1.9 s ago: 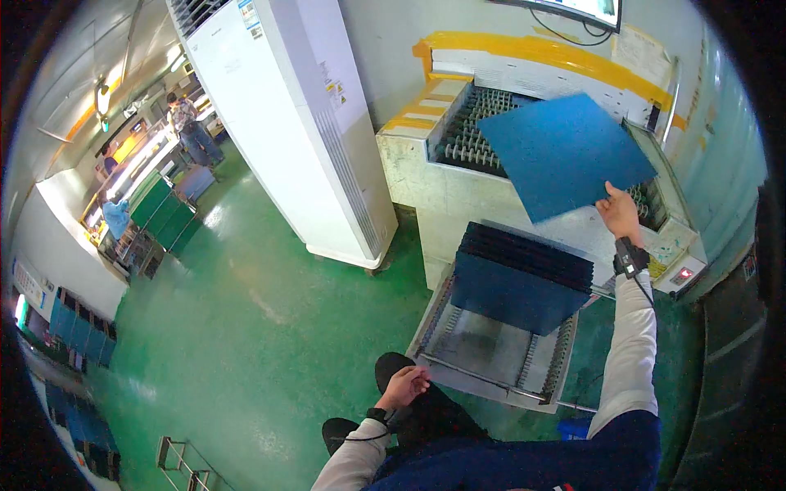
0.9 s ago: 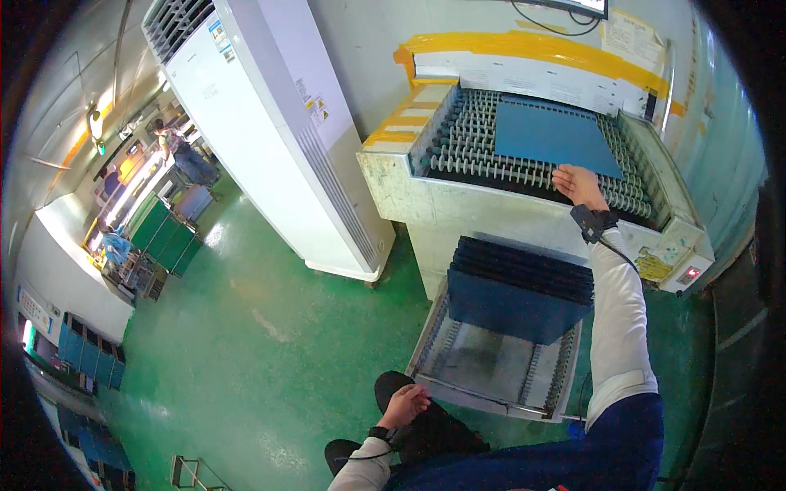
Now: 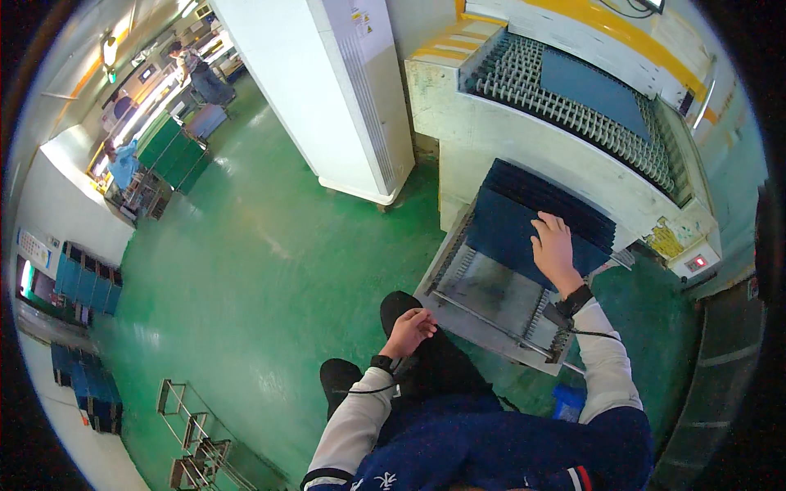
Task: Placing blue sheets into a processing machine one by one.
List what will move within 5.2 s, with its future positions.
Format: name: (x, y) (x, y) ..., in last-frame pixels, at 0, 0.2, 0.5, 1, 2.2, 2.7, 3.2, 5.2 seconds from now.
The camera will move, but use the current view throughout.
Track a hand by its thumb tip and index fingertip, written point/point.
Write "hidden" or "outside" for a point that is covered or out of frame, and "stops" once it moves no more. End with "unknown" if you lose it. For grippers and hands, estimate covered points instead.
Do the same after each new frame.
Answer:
right hand: (536, 237)/(536, 222) (532, 233)/(534, 219) (533, 219)/(537, 209) (541, 221)/(546, 205) unknown

